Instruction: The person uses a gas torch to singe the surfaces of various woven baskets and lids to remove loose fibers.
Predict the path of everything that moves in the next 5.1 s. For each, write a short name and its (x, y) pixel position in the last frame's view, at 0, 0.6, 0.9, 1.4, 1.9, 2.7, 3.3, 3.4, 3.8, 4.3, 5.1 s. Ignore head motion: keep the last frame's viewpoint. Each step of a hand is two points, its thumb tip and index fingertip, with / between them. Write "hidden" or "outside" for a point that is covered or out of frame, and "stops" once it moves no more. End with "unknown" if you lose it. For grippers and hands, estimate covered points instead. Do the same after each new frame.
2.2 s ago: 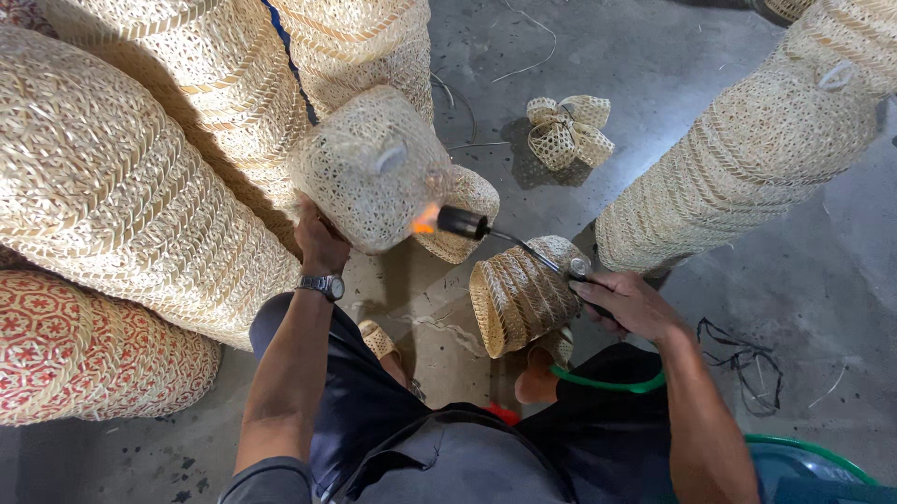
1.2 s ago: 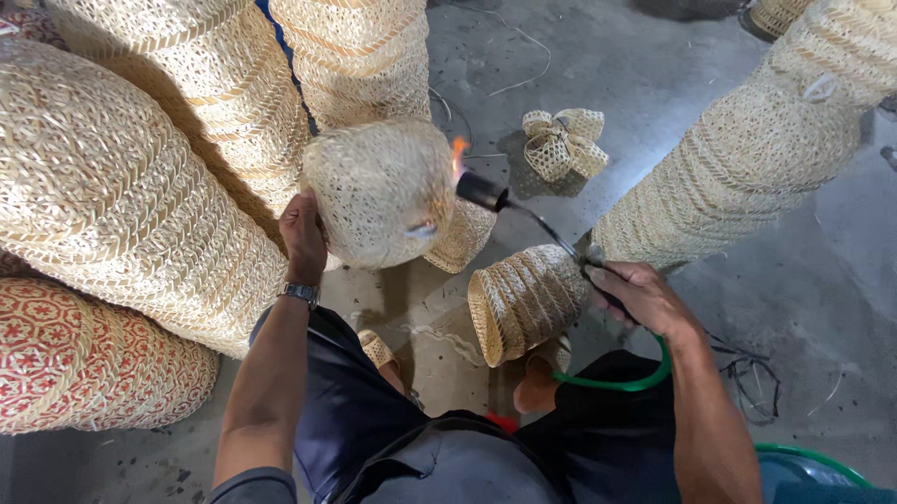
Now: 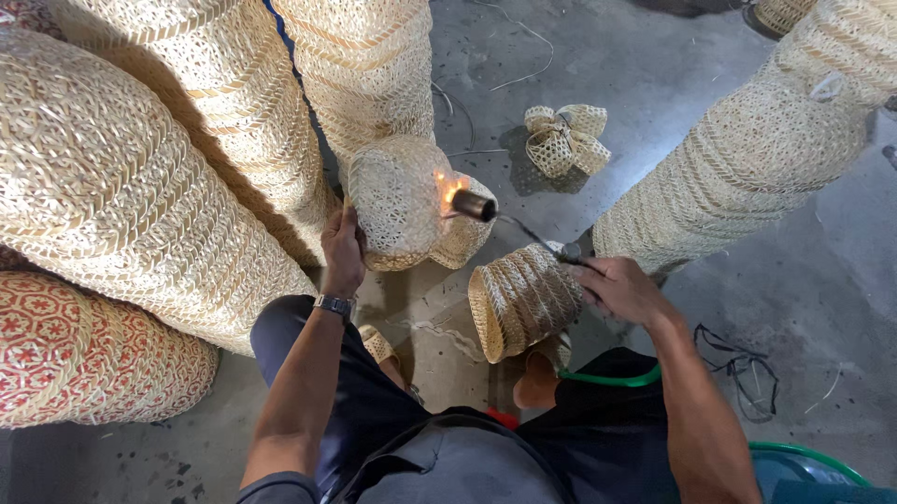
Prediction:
gas torch with green hose: (540, 242) (511, 251) (534, 243) (545, 260) (577, 224) (546, 231) (547, 255) (545, 232) (590, 207) (607, 176) (568, 181)
woven basket lid with loop: (398, 196) (398, 199) (384, 199) (380, 185) (401, 204) (414, 211) (392, 183) (412, 191) (406, 193) (450, 164) (453, 180)
left hand: (347, 209)/(359, 218) (367, 215)/(380, 212) (350, 225)/(361, 211) (333, 220)/(346, 205) (330, 198)/(346, 196) (349, 205)/(361, 212) (341, 214)/(357, 203) (371, 214)/(384, 207) (363, 225)/(375, 215) (414, 197)/(419, 190) (464, 219)/(433, 196)
right hand: (575, 273)/(578, 293) (549, 282)/(555, 298) (561, 274)/(571, 297) (567, 286)/(584, 314) (609, 252)/(615, 279) (586, 255)/(599, 284) (581, 276)/(592, 302) (577, 261)/(587, 291) (619, 248)/(612, 265) (613, 213)/(607, 238) (578, 207)/(574, 229)

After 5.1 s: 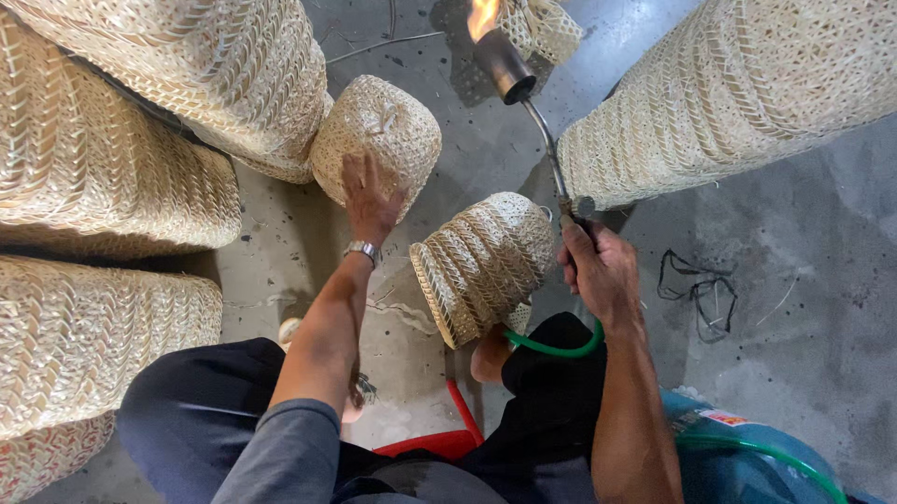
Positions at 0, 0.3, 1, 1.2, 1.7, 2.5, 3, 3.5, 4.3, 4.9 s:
gas torch with green hose: (556, 171) (558, 165) (560, 193) (551, 210) (580, 237) (561, 256) (593, 247) (582, 264) (499, 318) (542, 314)
woven basket lid with loop: (376, 143) (400, 173) stops
woven basket lid with loop: hidden hidden (453, 331) (451, 343) (388, 347) (436, 337) (479, 330) (450, 322) (410, 238) (377, 214)
left hand: (405, 182)/(356, 149) (429, 232)/(398, 220) (467, 285)/(444, 300) (460, 282)/(451, 301) (452, 351)/(437, 362) (477, 418)/(484, 416) (412, 404)/(337, 337) (396, 356)/(405, 338) (364, 315)/(345, 257) (346, 302)/(317, 254)
right hand: (569, 223)/(561, 251) (570, 225)/(564, 247) (576, 255)/(575, 276) (551, 278)/(569, 287) (562, 306)/(584, 323) (535, 333)/(562, 328) (574, 324)/(592, 324) (573, 343)/(594, 313) (521, 384)/(533, 368) (569, 391)/(580, 403)

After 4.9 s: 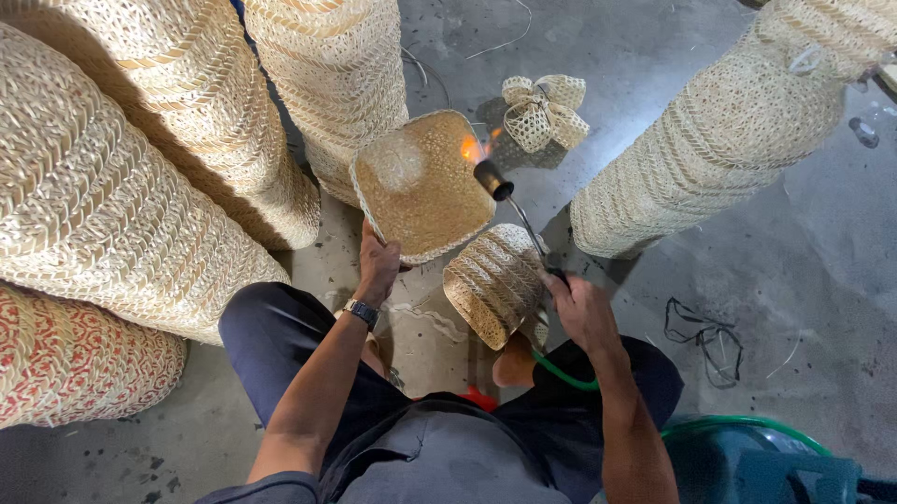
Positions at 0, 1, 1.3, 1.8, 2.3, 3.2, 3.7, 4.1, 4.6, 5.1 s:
gas torch with green hose: (528, 230) (506, 228) (496, 210) (534, 174) (531, 176) (502, 225) (517, 222) (525, 223) (489, 267) (506, 229)
woven basket lid with loop: (423, 186) (407, 172) (410, 178) (444, 209) (473, 267) (423, 210) (409, 189) (395, 170) (387, 160) (397, 161)
left hand: (396, 247)/(381, 213) (392, 240)/(368, 206) (400, 247)/(378, 217) (445, 275)/(437, 263) (424, 287)/(424, 269) (396, 253)/(373, 231) (388, 239)/(367, 221) (374, 231)/(358, 215) (370, 224)/(356, 207) (381, 227)/(370, 215)
right hand: (547, 276)/(558, 301) (523, 268)/(534, 282) (513, 252)/(517, 257) (510, 228)/(518, 239) (533, 233)/(542, 242) (517, 274)/(529, 290) (533, 265)/(551, 286) (542, 269)/(570, 296) (514, 298)/(527, 303) (522, 271)/(534, 293)

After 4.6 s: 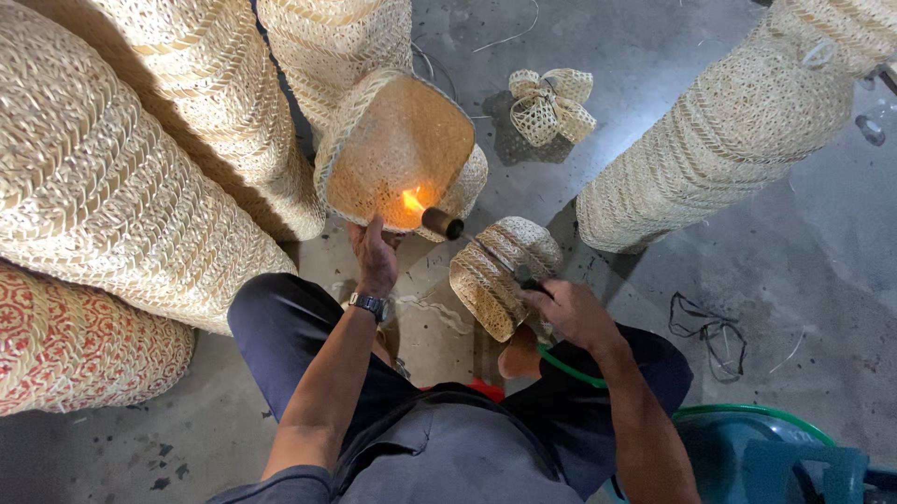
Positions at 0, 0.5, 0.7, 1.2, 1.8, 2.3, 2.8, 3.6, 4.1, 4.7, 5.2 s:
gas torch with green hose: (498, 260) (514, 223) (496, 231) (487, 223) (508, 255) (475, 210) (543, 207) (510, 222) (602, 207) (569, 220) (576, 214)
woven basket lid with loop: (395, 151) (405, 153) (417, 160) (430, 156) (412, 167) (436, 193) (467, 276) (478, 264) (468, 222) (405, 166) (374, 178)
left hand: (377, 216)/(363, 199) (388, 219)/(377, 207) (396, 224)/(388, 210) (400, 223)/(398, 205) (374, 221)/(379, 206) (391, 233)/(400, 227) (420, 235)/(421, 226) (501, 254)/(505, 245) (451, 214)/(452, 212) (358, 154)/(354, 162) (292, 151)/(296, 167)
right hand: (523, 292)/(535, 297) (531, 265)/(542, 287) (515, 267)/(530, 276) (509, 262)/(520, 275) (537, 289)/(557, 310) (499, 255)/(509, 266) (528, 268)/(542, 264) (509, 277)/(524, 271) (606, 263)/(599, 279) (611, 264)/(614, 289) (623, 257)/(626, 282)

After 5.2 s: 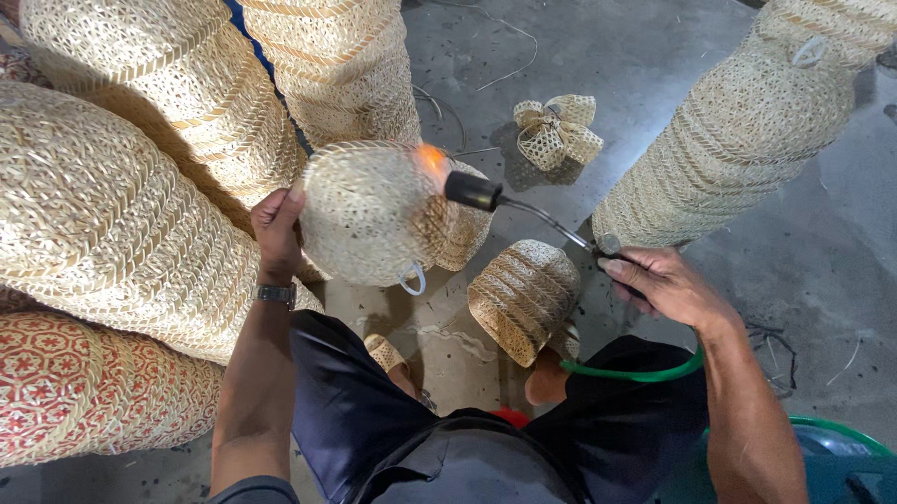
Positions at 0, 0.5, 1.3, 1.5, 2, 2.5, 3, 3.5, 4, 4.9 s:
gas torch with green hose: (561, 228) (559, 232) (555, 228) (533, 260) (532, 252) (535, 238) (533, 220) (504, 238) (520, 252) (506, 272)
woven basket lid with loop: (373, 211) (359, 201) (362, 189) (355, 178) (352, 186) (374, 202) (391, 215) (389, 208) (369, 206) (355, 183)
left hand: (297, 193)/(302, 208) (280, 210)/(310, 189) (294, 217)/(324, 196) (285, 215)/(313, 192) (279, 208)/(301, 194) (306, 203)/(313, 225) (348, 212)/(351, 224) (350, 217)/(360, 215) (323, 227)/(333, 210) (296, 213)/(307, 196)
right hand: (610, 265)/(617, 290) (608, 272)/(615, 297) (597, 262)/(598, 282) (586, 289)/(578, 296) (579, 285)/(588, 307) (580, 266)/(586, 291) (567, 252)/(580, 280) (549, 277)/(560, 289) (557, 282)/(562, 297) (556, 294)/(566, 311)

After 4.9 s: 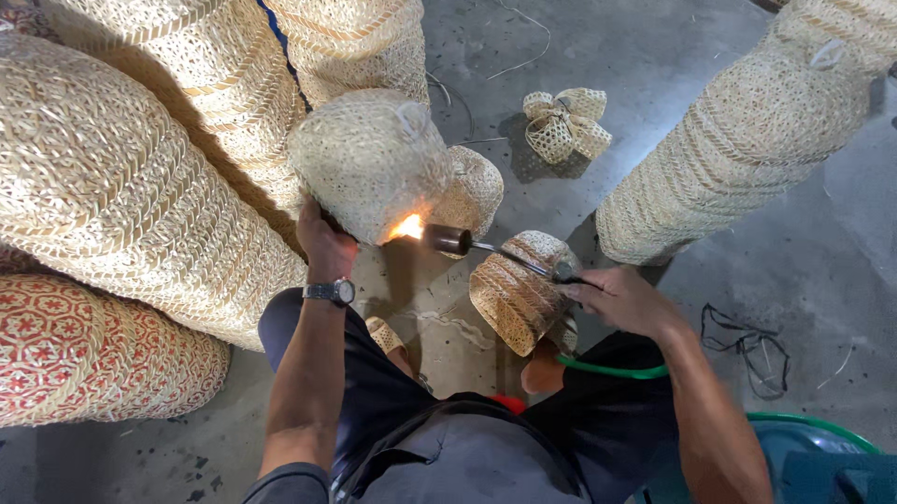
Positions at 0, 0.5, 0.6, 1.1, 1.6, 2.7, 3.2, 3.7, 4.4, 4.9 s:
gas torch with green hose: (519, 260) (555, 220) (557, 212) (595, 186) (617, 156) (574, 141) (562, 135) (562, 135) (576, 161) (569, 183)
woven basket lid with loop: (367, 165) (375, 177) (374, 174) (400, 193) (468, 170) (458, 176) (457, 169) (450, 167) (462, 180) (462, 180)
left hand: (308, 193)/(319, 176) (307, 175)/(319, 190) (306, 176)/(316, 196) (337, 210)/(354, 201) (414, 188)/(424, 184) (463, 191)/(425, 171) (481, 196)/(471, 151) (462, 195)/(447, 154) (504, 276)/(503, 287) (512, 265)/(504, 284)
right hand: (568, 285)/(576, 302) (605, 250)/(604, 267) (604, 247)/(606, 266) (616, 229)/(607, 240) (621, 198)/(612, 222) (582, 183)/(573, 202) (567, 171)/(561, 189) (567, 164)/(564, 186) (569, 199)/(577, 213) (570, 227)/(586, 237)

